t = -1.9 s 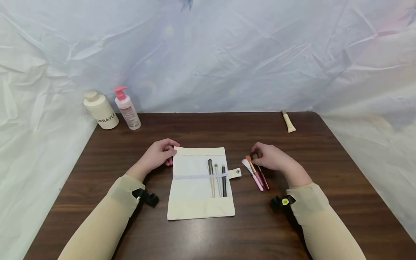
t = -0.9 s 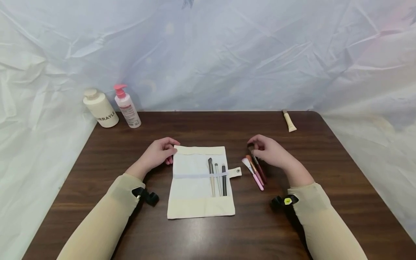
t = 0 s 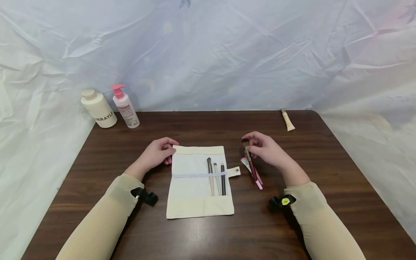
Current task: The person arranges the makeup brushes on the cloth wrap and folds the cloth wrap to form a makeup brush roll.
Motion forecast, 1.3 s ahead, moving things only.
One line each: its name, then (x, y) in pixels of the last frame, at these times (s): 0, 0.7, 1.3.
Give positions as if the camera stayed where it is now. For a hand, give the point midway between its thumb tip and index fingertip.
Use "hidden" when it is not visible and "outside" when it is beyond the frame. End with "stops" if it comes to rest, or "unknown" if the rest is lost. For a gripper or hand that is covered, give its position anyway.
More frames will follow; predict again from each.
dark red powder brush: (250, 160) (249, 159) (237, 152)
right hand: (247, 143) (245, 143) (234, 133)

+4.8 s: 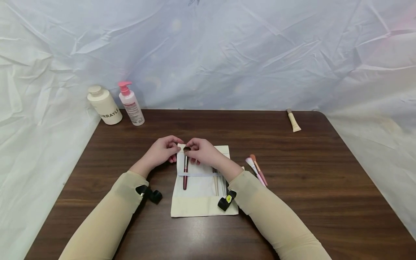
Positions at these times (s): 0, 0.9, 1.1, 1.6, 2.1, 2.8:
dark red powder brush: (186, 168) (186, 176) (186, 177) (185, 180) stops
right hand: (185, 152) (185, 159) (185, 161) (185, 164) (185, 167) unknown

